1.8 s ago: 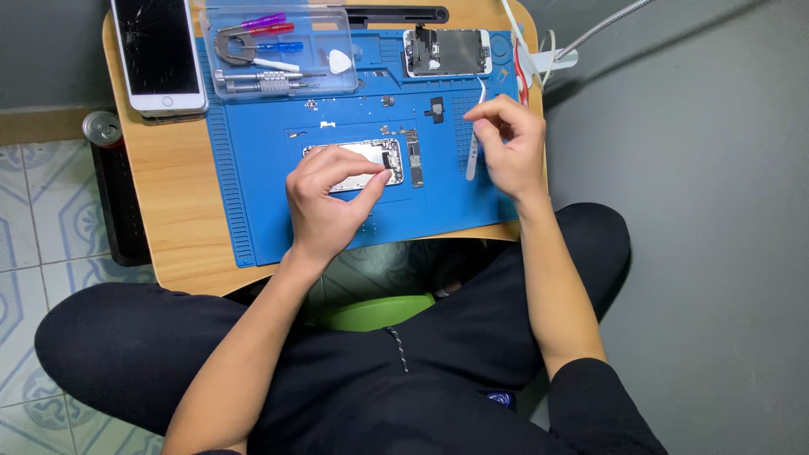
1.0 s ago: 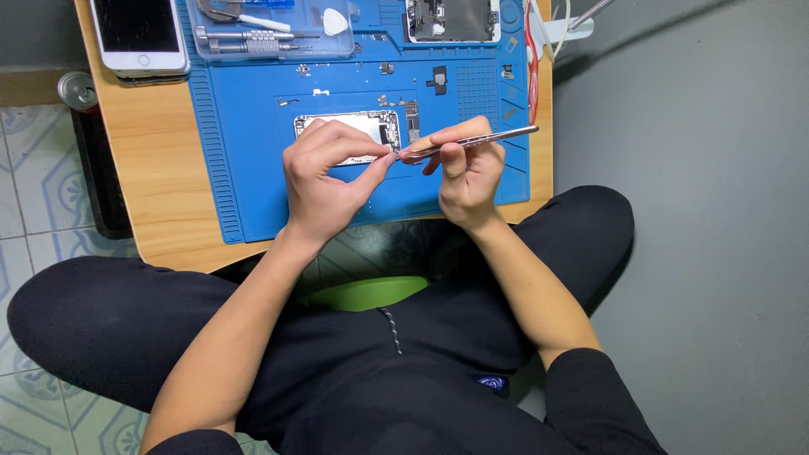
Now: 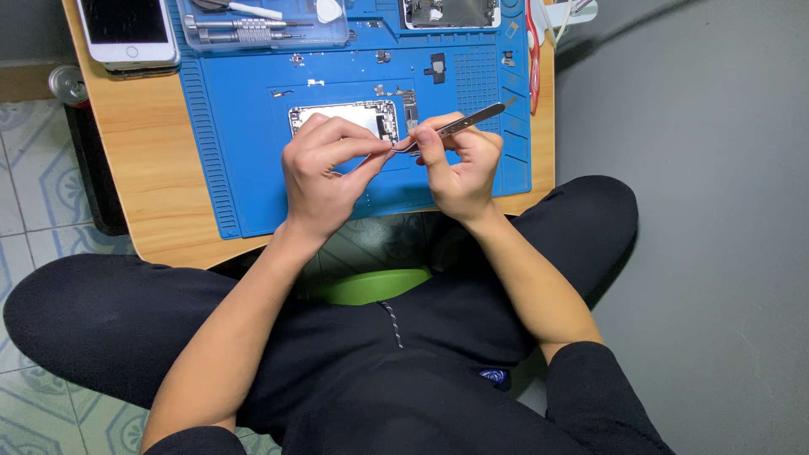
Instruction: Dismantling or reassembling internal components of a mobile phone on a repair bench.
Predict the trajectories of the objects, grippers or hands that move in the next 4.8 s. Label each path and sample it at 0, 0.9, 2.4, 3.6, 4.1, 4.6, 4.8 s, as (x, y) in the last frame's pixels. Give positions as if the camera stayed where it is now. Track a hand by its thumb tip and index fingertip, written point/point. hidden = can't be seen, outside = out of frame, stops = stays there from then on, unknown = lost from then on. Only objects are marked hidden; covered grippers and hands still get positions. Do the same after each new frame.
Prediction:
curved metal tweezers: (453, 128) (449, 106) outside (507, 57) (478, 62) (446, 92) (446, 92)
left hand: (383, 141)/(389, 149) (374, 143)/(373, 134) (341, 159)/(338, 125) (335, 159)/(334, 112) (329, 158)/(338, 119) (323, 152)/(336, 125) (329, 155)/(338, 128)
right hand: (420, 126)/(411, 137) (430, 99)/(419, 114) (381, 22)/(381, 23) (509, 78)/(508, 64) (493, 72)/(494, 64) (483, 55)/(486, 53) (414, 31)/(412, 29)

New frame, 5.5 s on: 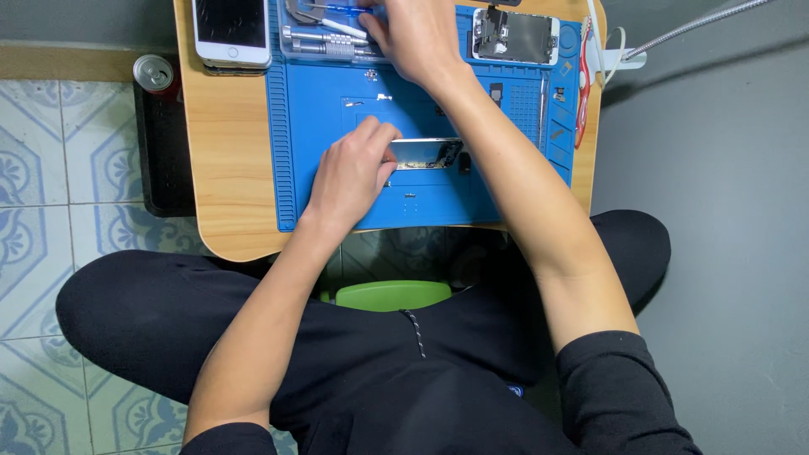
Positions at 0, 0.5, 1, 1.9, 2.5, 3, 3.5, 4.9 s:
open silver phone housing: (415, 154) (414, 150) (413, 152) (402, 147) stops
small blue screwdriver: (344, 5) (419, 40) (463, 152) (419, 141) (419, 142) (418, 142) (409, 140) (407, 146)
right hand: (365, 13)/(372, 8) (432, 47)/(437, 34) (468, 149)/(478, 117) (417, 148)/(425, 134) (416, 147)/(426, 133) (416, 148)/(424, 135) (407, 140)/(412, 134) (405, 137)/(403, 127)

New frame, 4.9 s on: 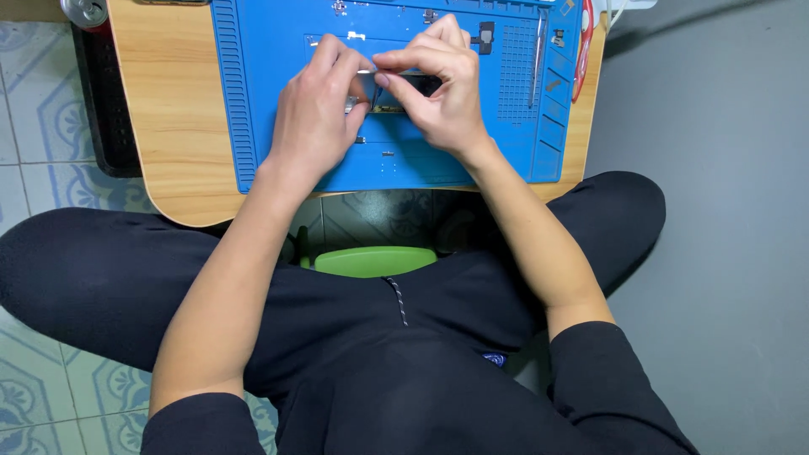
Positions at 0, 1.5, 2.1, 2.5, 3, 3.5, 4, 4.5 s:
small blue screwdriver: (378, 86) (388, 77) (386, 78) (389, 80) (472, 73) (505, 82) (485, 75) (463, 84)
left hand: (357, 103)/(364, 73) (358, 105)/(365, 73) (359, 105)/(366, 74) (358, 104)/(367, 73) (361, 76)/(371, 60) (361, 68)/(359, 68) (369, 68)/(368, 67) (417, 108)/(419, 95)
right hand: (377, 77)/(374, 63) (381, 83)/(377, 64) (380, 82)/(376, 64) (389, 78)/(385, 58) (492, 61)/(498, 33) (536, 66)/(542, 40) (511, 71)/(520, 51) (487, 80)/(494, 65)

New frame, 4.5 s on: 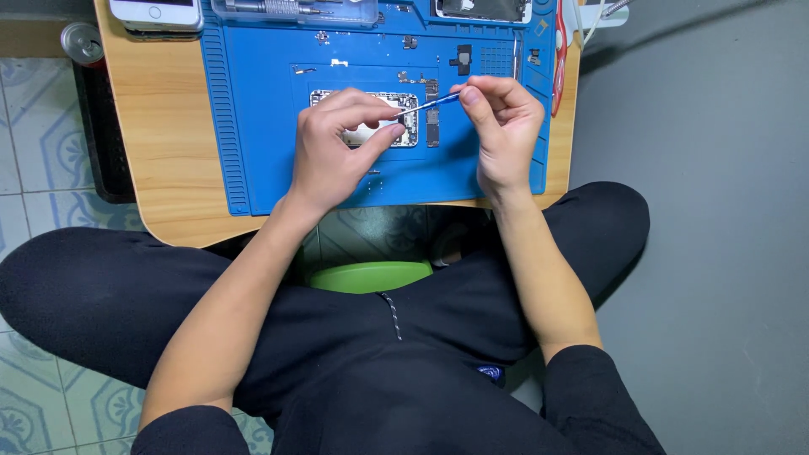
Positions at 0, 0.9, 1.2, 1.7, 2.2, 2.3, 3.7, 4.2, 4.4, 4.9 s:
curved metal tweezers: (516, 61) (516, 61) (516, 61) (516, 61) (504, 41) (503, 38) (503, 88) (474, 95) stops
small blue screwdriver: (436, 101) (436, 57) outside outside stops
left hand: (397, 125)/(399, 112) (382, 108)/(387, 105) (377, 104)/(385, 96) (388, 106)/(390, 101) (388, 104)/(395, 99) (391, 107)/(397, 105) (397, 112)/(402, 116) stops
right hand: (463, 95)/(469, 80) (456, 50)/(460, 50) outside outside (478, 17)/(488, 28) (505, 43)/(522, 43) (468, 102)/(457, 103) (437, 107)/(436, 106) stops

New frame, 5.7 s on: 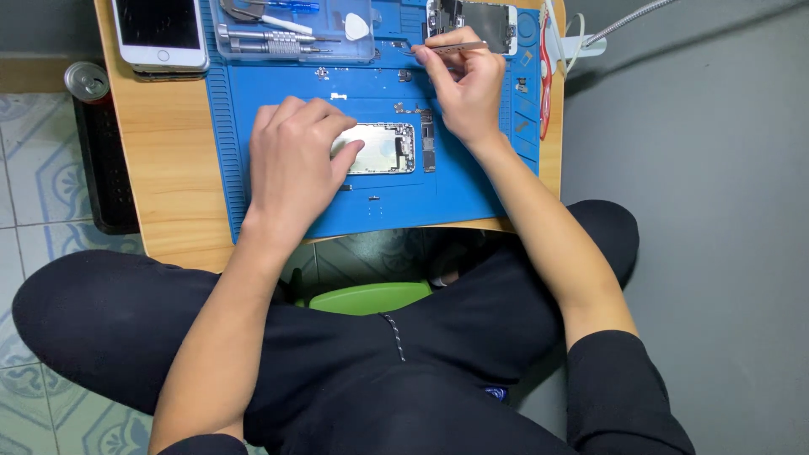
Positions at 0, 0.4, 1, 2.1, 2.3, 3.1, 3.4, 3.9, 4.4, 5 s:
curved metal tweezers: (450, 47) (425, 26) (419, 25) (405, 127) (390, 151) (386, 167) stops
left hand: (354, 137)/(351, 122) (351, 138)/(348, 118) (352, 138)/(349, 120) (343, 169)/(347, 134) (341, 166)/(346, 128) (334, 164)/(343, 125) stops
right hand: (419, 50)/(425, 43) (404, 37)/(406, 34) (399, 37)/(401, 32) (412, 148)/(407, 126) (403, 159)/(395, 133) (394, 171)/(386, 164) stops

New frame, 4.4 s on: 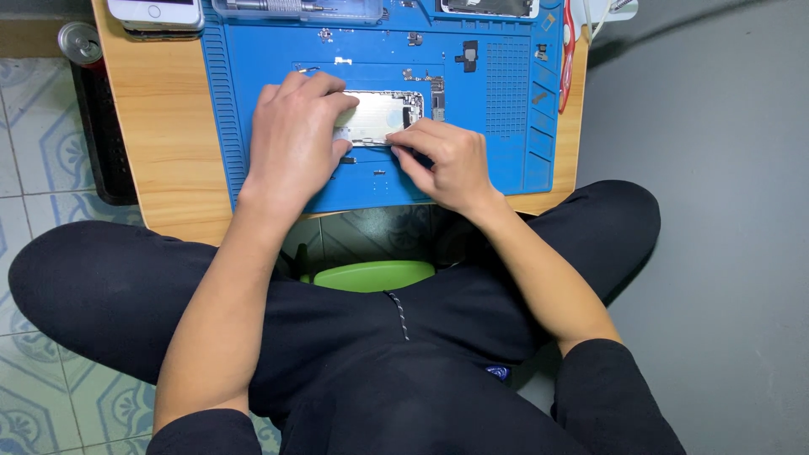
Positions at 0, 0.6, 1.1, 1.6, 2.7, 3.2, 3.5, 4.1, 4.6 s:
curved metal tweezers: (391, 144) (393, 142) (393, 143) (455, 48) (442, 16) (441, 20) (441, 20) (446, 22) (526, 43)
right hand: (401, 147)/(391, 139) (401, 147)/(392, 138) (401, 146)/(393, 137) (458, 53)/(452, 40) (449, 17)/(444, 11) (448, 21)/(441, 13) (447, 20)/(440, 12) (449, 23)/(443, 14) (527, 54)/(531, 43)

